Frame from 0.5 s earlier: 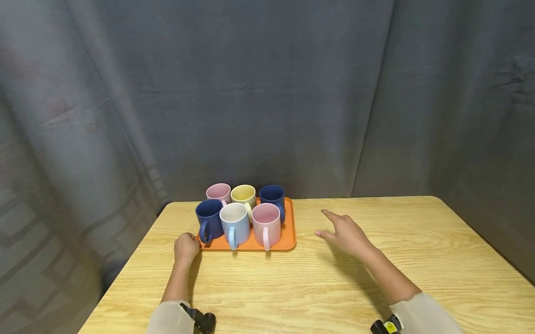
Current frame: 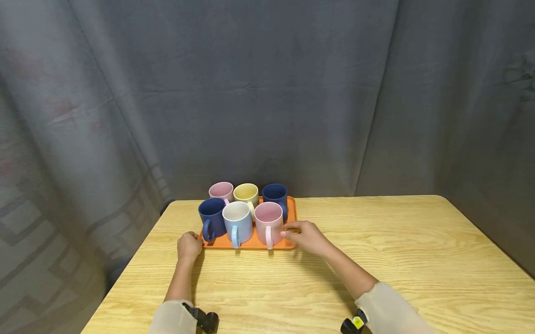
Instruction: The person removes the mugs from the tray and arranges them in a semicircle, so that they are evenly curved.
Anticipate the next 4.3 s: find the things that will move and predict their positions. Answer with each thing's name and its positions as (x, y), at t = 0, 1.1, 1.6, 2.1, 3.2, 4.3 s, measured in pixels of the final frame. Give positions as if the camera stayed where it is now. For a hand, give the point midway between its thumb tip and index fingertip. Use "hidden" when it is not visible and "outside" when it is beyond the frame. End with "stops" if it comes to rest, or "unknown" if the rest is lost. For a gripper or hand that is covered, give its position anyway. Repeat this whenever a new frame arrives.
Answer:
pink mug: (269, 223) (269, 222) (272, 223) (277, 222) (322, 205) (322, 206)
right hand: (285, 233) (267, 239) (280, 237) (284, 233) (328, 216) (322, 214)

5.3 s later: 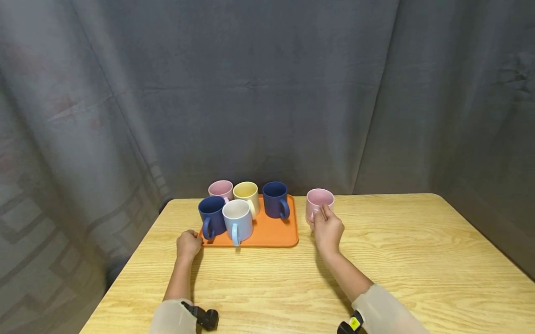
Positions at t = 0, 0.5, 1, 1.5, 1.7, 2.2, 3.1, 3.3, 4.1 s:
dark blue mug: (275, 199) (275, 199) (275, 199) (276, 199) (277, 199) (280, 201) (289, 195) (301, 193) (359, 197)
right hand: (323, 209) (300, 188) (285, 203) (285, 207) (285, 207) (288, 210) (305, 209) (319, 208) (379, 212)

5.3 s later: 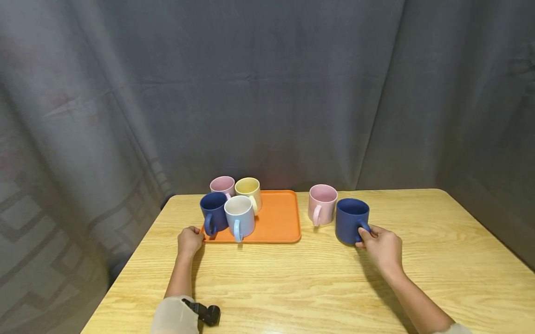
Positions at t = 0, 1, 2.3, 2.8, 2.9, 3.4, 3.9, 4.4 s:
dark blue mug: (352, 221) (347, 224) (342, 225) (338, 227) stops
right hand: (368, 230) (346, 242) (341, 247) (331, 203) (321, 197) (254, 217) (233, 234) (241, 235)

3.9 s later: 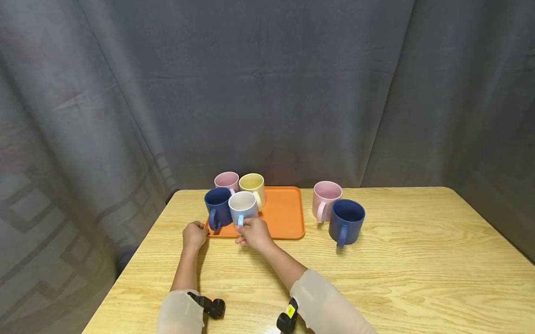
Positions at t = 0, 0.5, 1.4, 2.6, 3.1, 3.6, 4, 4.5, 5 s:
light blue mug: (243, 210) (247, 211) (283, 197) (393, 228) (386, 240) (383, 243) (376, 244) stops
right hand: (237, 230) (245, 231) (282, 223) (390, 246) (387, 252) (382, 260) (373, 264) (374, 270) (326, 225)

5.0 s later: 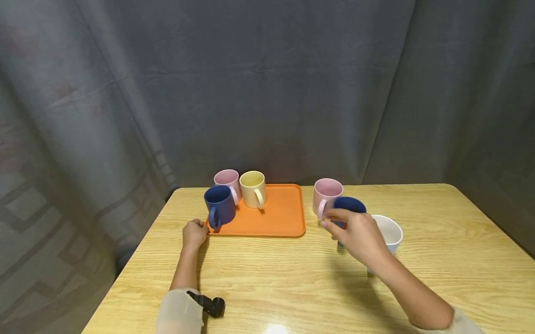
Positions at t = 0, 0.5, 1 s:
right hand: (327, 223) (269, 204) (259, 200)

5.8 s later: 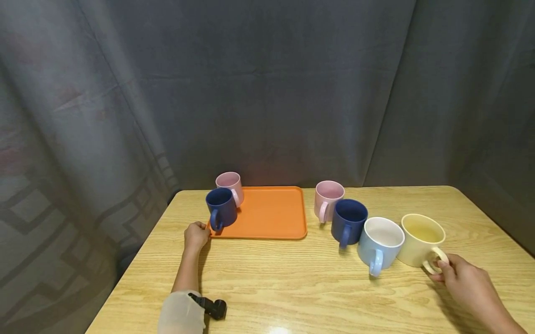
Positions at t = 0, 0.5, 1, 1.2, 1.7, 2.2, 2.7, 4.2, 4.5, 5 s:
dark blue mug: (222, 207) (222, 207) (222, 207) (222, 207) (221, 205) (222, 206) (229, 213) (420, 171) (464, 176) (457, 204)
right hand: (448, 262) (438, 218) (283, 208) (250, 209) (219, 223) (214, 227) (241, 224) (450, 192) (493, 196) (487, 220)

